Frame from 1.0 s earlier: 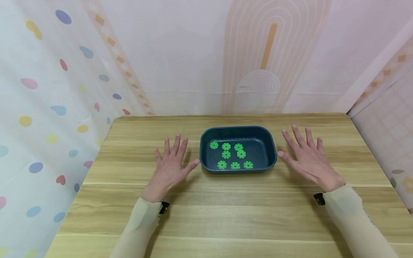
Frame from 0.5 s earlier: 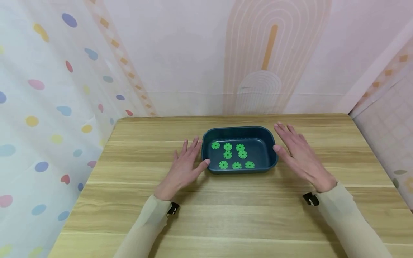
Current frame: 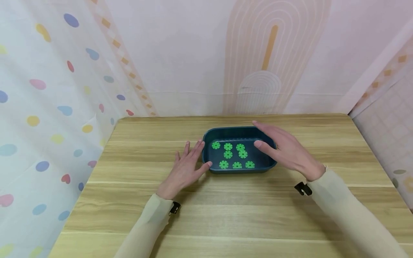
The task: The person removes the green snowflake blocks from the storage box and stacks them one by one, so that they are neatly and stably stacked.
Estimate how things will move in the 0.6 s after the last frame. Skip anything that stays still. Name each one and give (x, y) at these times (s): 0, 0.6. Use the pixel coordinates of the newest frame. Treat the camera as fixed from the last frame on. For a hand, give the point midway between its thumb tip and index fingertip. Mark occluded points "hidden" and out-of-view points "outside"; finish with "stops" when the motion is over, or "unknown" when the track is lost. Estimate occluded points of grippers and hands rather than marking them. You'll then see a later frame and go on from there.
right hand: (244, 132) (220, 137)

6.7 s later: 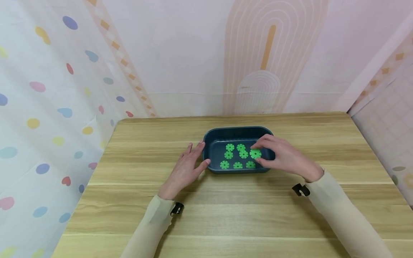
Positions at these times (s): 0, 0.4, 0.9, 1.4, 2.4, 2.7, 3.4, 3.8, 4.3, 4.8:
green snowflake block: (256, 154) (270, 151) (286, 149) (294, 149) (295, 152) (295, 158) (296, 162) stops
right hand: (244, 155) (259, 153) (275, 150) (282, 149) (283, 152) (284, 157) (284, 162) stops

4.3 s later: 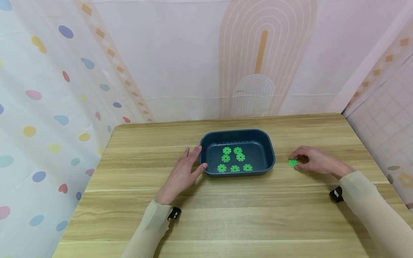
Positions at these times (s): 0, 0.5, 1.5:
right hand: (281, 164) (282, 163) (252, 152)

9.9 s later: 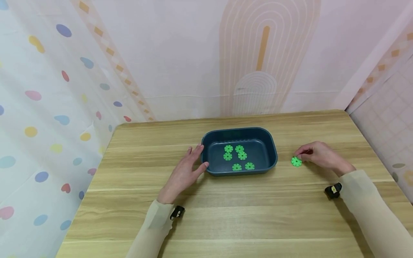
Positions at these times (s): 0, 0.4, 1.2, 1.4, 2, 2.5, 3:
right hand: (286, 157) (286, 157) (285, 156) (285, 155) (281, 149) (256, 144) (228, 137)

